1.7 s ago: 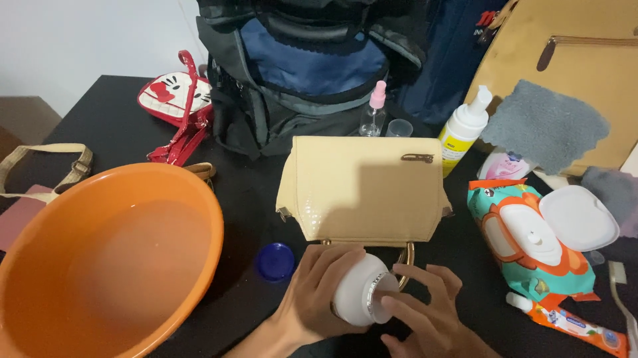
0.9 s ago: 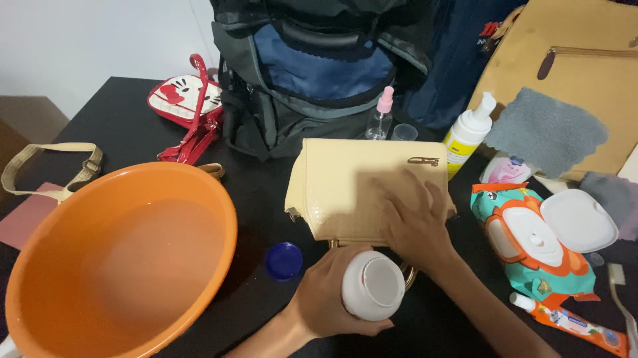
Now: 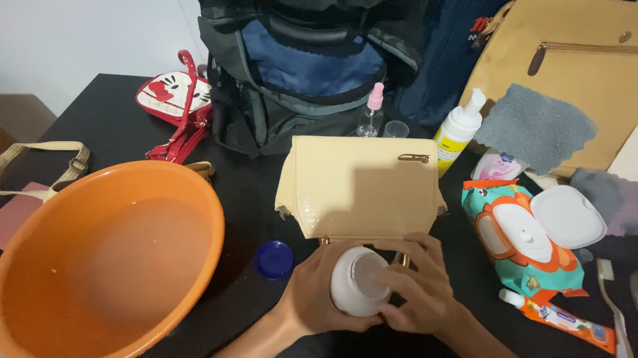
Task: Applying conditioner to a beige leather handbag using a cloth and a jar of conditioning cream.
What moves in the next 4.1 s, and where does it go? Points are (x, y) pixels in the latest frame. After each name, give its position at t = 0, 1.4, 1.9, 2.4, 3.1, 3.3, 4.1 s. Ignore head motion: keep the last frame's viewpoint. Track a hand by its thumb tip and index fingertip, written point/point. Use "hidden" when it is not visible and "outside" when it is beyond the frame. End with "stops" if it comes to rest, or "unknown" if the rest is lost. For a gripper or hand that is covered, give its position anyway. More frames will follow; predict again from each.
right hand: (382, 309)/(378, 281) (412, 319)/(408, 284) (454, 208)/(422, 206) (410, 223)/(422, 185) (417, 216)/(421, 197) (420, 211)/(423, 197) (421, 213)/(425, 210)

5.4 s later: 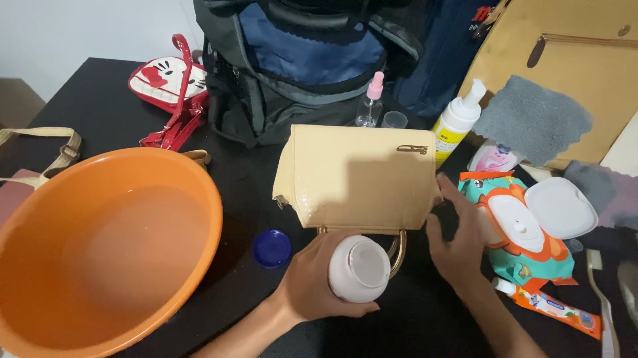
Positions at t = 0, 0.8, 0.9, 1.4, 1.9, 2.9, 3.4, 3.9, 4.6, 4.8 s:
right hand: (434, 215)/(443, 188) (405, 222)/(413, 183) (404, 216)/(415, 175) (398, 201)/(410, 159) (414, 224)/(404, 192) (372, 203)/(370, 157) (333, 202)/(331, 194) (343, 217)/(339, 199) (347, 196)/(332, 173) (352, 220)/(334, 194)

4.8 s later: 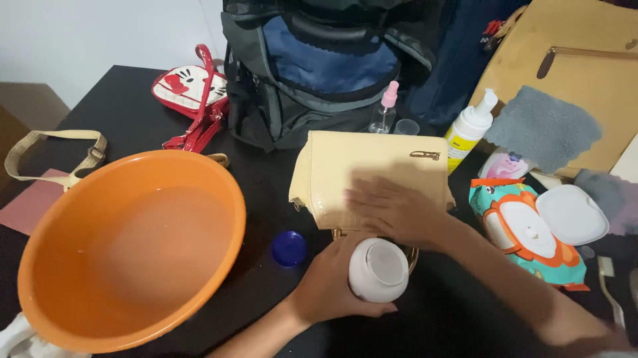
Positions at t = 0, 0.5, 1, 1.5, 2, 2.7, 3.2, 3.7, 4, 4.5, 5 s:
white jar of conditioning cream: (379, 270) (379, 274) (385, 279) (386, 280) stops
left hand: (392, 310)/(380, 239) (390, 313)/(384, 245) (390, 323)/(389, 251) (389, 323)/(389, 253) (388, 325)/(388, 253) (386, 328)/(390, 254) stops
right hand: (367, 224)/(349, 199) (370, 230)/(351, 203) (361, 232)/(343, 204) (382, 221)/(372, 191) (363, 200)/(355, 169) (371, 220)/(355, 192) (356, 222)/(341, 192) (345, 224)/(330, 193) (340, 193)/(330, 161) (382, 238)/(368, 213) (396, 212)/(423, 168)

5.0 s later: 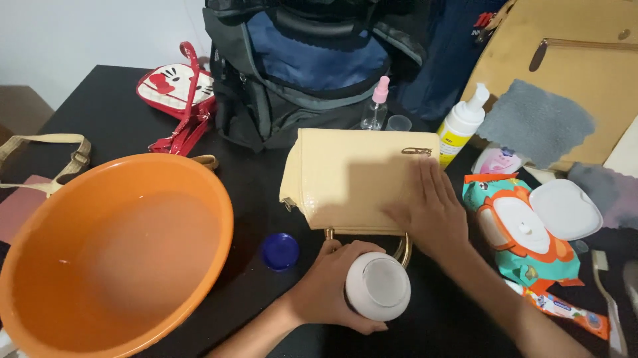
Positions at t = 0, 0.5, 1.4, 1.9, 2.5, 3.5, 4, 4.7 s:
right hand: (387, 210)/(413, 165) (375, 229)/(389, 177) (395, 238)/(395, 201) (411, 246)/(387, 222) (409, 222)/(389, 189) (359, 231)/(342, 218) (330, 225)/(314, 200) (317, 224)/(311, 219)

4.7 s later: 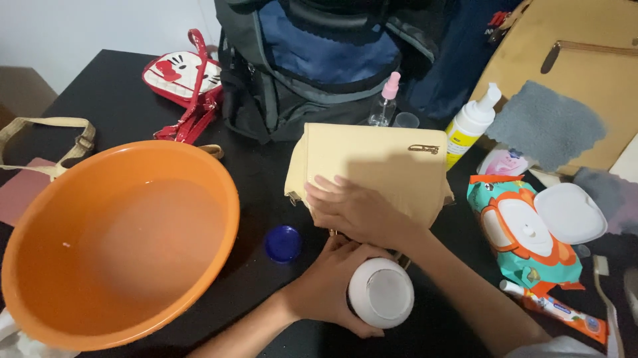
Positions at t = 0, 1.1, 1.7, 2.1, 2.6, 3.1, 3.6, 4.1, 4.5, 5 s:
left hand: (378, 337)/(390, 263) (379, 337)/(394, 264) (379, 337)/(386, 259) (378, 343)/(389, 258) (377, 343)/(396, 268) (378, 344)/(394, 268) (376, 343)/(394, 265) (379, 340)/(396, 252) (379, 343)/(397, 267) (381, 342)/(398, 266)
right hand: (324, 220)/(317, 214) (378, 238)/(359, 221) (388, 253)/(379, 217) (384, 231)/(360, 215) (334, 217)/(315, 198) (320, 192)/(312, 149) (306, 197)/(312, 154) (304, 223)/(320, 184) (319, 197)/(342, 133) (324, 207)/(342, 149)

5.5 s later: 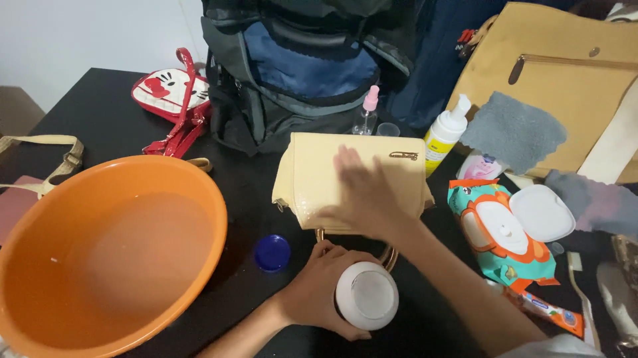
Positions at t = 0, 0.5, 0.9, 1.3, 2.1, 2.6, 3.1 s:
right hand: (320, 213)/(341, 156) (369, 187)/(419, 145) (357, 233)/(396, 185) (353, 219)/(369, 166) (362, 190)/(397, 141) (368, 232)/(376, 185) (376, 189)/(408, 145)

